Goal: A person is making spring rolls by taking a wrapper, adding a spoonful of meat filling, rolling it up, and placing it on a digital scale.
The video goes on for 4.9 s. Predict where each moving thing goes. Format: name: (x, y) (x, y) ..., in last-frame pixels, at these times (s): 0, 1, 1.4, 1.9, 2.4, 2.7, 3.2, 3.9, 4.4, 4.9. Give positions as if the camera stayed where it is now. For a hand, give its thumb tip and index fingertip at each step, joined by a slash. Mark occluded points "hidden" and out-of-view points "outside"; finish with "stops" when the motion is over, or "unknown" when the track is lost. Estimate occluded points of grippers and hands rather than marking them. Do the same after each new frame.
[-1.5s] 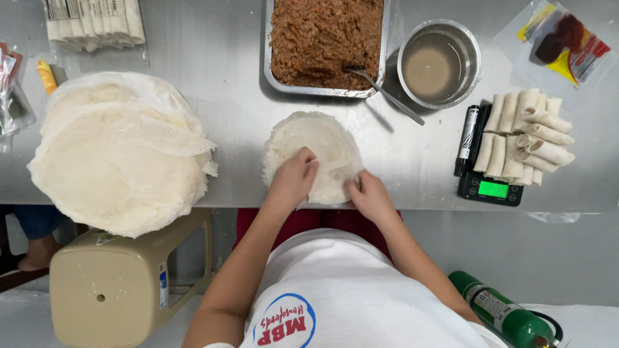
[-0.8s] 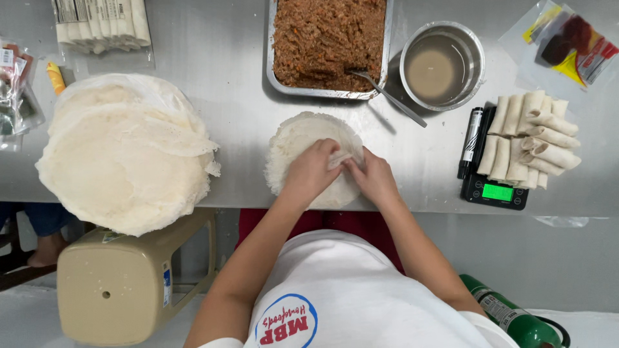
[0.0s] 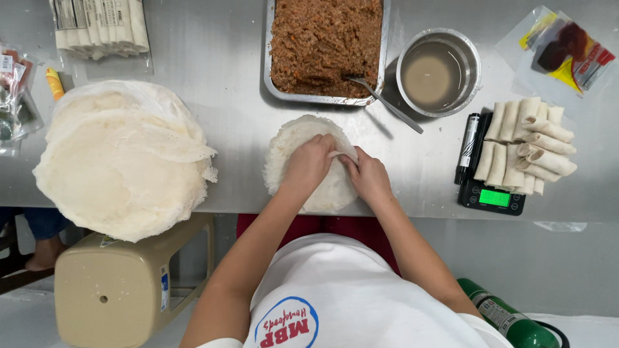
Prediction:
thin round spring roll wrapper: (311, 162) (312, 167) (315, 179) (315, 171) (317, 173) (321, 171) (314, 182) (186, 210) (112, 175) (112, 175)
thin round spring roll wrapper: hidden hidden hidden hidden hidden hidden hidden (334, 188) (321, 158) (324, 153)
left hand: (330, 155)/(329, 152) (334, 151)/(326, 154) (331, 167)/(327, 157) (336, 157)/(325, 160) (338, 157)/(330, 152) (327, 149)/(318, 156) (320, 156)/(314, 160) (117, 184)/(109, 193) (253, 183)/(248, 175) (340, 197)/(340, 199)
right hand: (346, 156)/(349, 150) (345, 158)/(341, 149) (347, 169)/(341, 157) (353, 163)/(347, 153) (348, 151)/(345, 149) (354, 153)/(348, 150) (353, 158)/(349, 161) (378, 163)/(378, 169) (368, 194)/(363, 183) (352, 193)/(356, 173)

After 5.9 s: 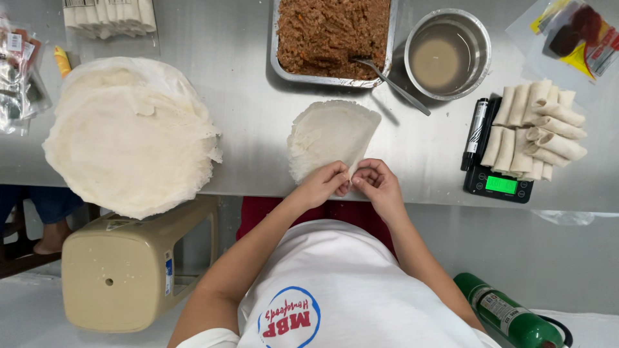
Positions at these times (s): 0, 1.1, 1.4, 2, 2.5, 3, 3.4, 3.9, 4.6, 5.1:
thin round spring roll wrapper: (331, 143) (361, 173) (320, 162) (314, 152) (315, 163) (322, 152) (326, 154) (313, 147) (331, 153) (330, 153)
left hand: (348, 175)/(349, 180) (327, 166)/(327, 162) (300, 126)/(311, 115) (342, 203)/(336, 186) (342, 195)/(345, 187) (310, 178)/(321, 176) (317, 194)/(332, 188) (314, 195)/(322, 185) (337, 175)/(343, 179) (337, 192)/(344, 192)
right hand: (353, 180)/(359, 163) (361, 179)/(380, 146) (351, 177)/(347, 173) (364, 193)/(360, 178) (345, 194)/(353, 171) (352, 197)/(354, 177) (360, 191)/(364, 173) (385, 181)/(385, 168) (353, 202)/(360, 187) (349, 201)/(356, 182)

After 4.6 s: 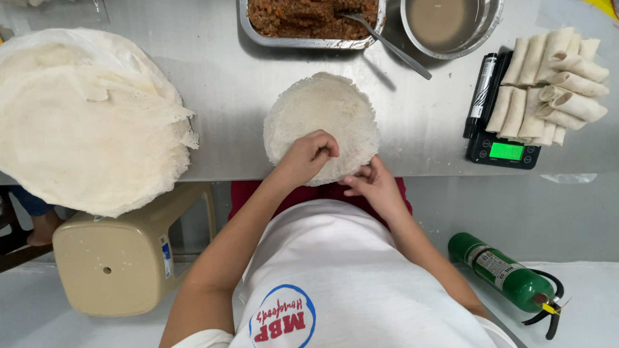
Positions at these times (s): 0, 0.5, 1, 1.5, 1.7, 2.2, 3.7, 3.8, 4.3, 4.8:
thin round spring roll wrapper: (321, 127) (320, 127) (320, 117) (318, 116) (319, 116) (322, 110) (277, 129) (278, 126) (283, 128) (290, 131)
left hand: (328, 152)/(335, 156) (329, 171)/(337, 170) (305, 163)/(313, 157) (332, 168)/(330, 169) (332, 165)/(328, 167) (327, 158)/(323, 158) (300, 149)/(308, 144) (292, 147)/(301, 143) (296, 142)/(306, 136) (312, 148)/(317, 144)
right hand: (348, 179)/(355, 161) (343, 178)/(350, 157) (345, 174)/(352, 148) (339, 172)/(347, 146) (340, 173)/(347, 147) (336, 159)/(330, 143) (327, 152)/(326, 127) (329, 156)/(326, 131) (334, 154)/(326, 134) (338, 150)/(333, 135)

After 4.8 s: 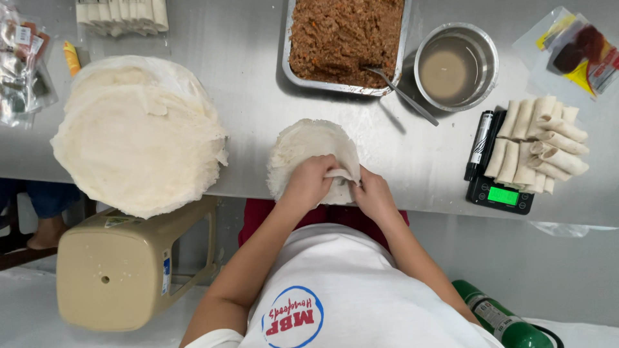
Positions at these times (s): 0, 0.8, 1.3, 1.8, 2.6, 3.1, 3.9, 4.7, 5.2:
thin round spring roll wrapper: (313, 158) (318, 166) (316, 166) (319, 165) (323, 165) (327, 168) (327, 165) (325, 170) (320, 172)
left hand: (333, 174)/(337, 171) (332, 172)/(334, 168) (334, 175)/(338, 164) (338, 173)/(346, 159) (331, 170)/(338, 151) (326, 162)/(337, 147) (362, 192)/(357, 146) (331, 164)/(336, 163) (340, 181)/(338, 163)
right hand: (355, 179)/(350, 165) (359, 182)/(349, 168) (356, 175)/(347, 158) (350, 166)/(352, 150) (357, 165)/(348, 150) (350, 181)/(356, 149) (357, 190)/(358, 177) (359, 188)/(352, 181) (349, 175)/(349, 163)

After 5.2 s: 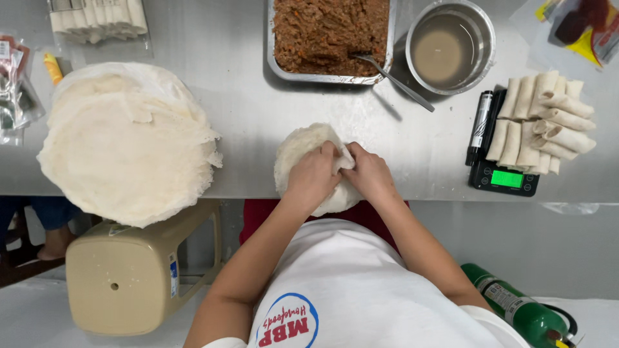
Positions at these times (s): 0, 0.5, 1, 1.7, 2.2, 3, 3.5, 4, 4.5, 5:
thin round spring roll wrapper: (315, 167) (318, 168) (321, 169) (325, 173) (328, 168) (330, 171) (332, 169) (337, 175) (339, 172) (337, 169)
left hand: (336, 175)/(332, 157) (325, 169)/(324, 153) (320, 168)/(315, 151) (332, 172)/(328, 157) (326, 160)/(327, 149) (326, 148)/(323, 148) (332, 153)/(330, 147) (329, 152)/(327, 148) (325, 147)/(329, 138) (342, 143)/(325, 140)
right hand: (345, 168)/(344, 155) (342, 165)/(339, 149) (339, 161)/(332, 151) (342, 166)/(340, 163) (336, 163)/(341, 157) (349, 166)/(343, 156) (350, 158)/(339, 149) (341, 156)/(336, 143) (347, 144)/(342, 144) (344, 148)/(340, 145)

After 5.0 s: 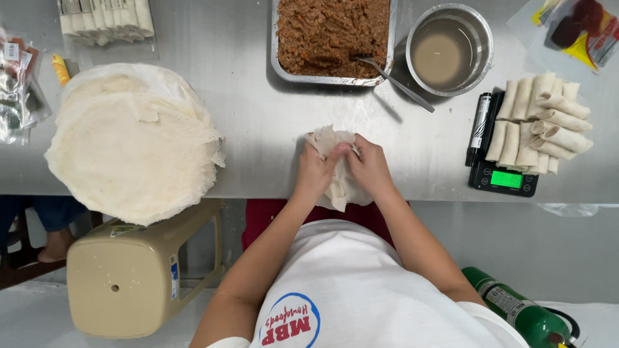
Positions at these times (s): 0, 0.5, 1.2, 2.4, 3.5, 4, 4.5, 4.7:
thin round spring roll wrapper: (339, 168) (337, 170) (343, 172) (341, 169) (336, 175) (323, 172) (202, 151) (107, 124)
torn piece of spring roll wrapper: hidden hidden hidden hidden hidden (375, 169) (389, 156) (376, 134)
left hand: (344, 141)/(327, 139) (314, 144)/(319, 148) (323, 158)/(335, 143) (333, 147)/(333, 148) (323, 154)/(328, 148) (290, 147)/(292, 145) (166, 117)/(150, 126) (70, 91)/(50, 83)
right hand: (345, 147)/(341, 145) (356, 146)/(350, 146) (347, 145)/(349, 143) (350, 147)/(353, 151) (367, 155)/(365, 156) (390, 151)/(388, 152) (421, 130)/(421, 132) (387, 142)/(375, 137)

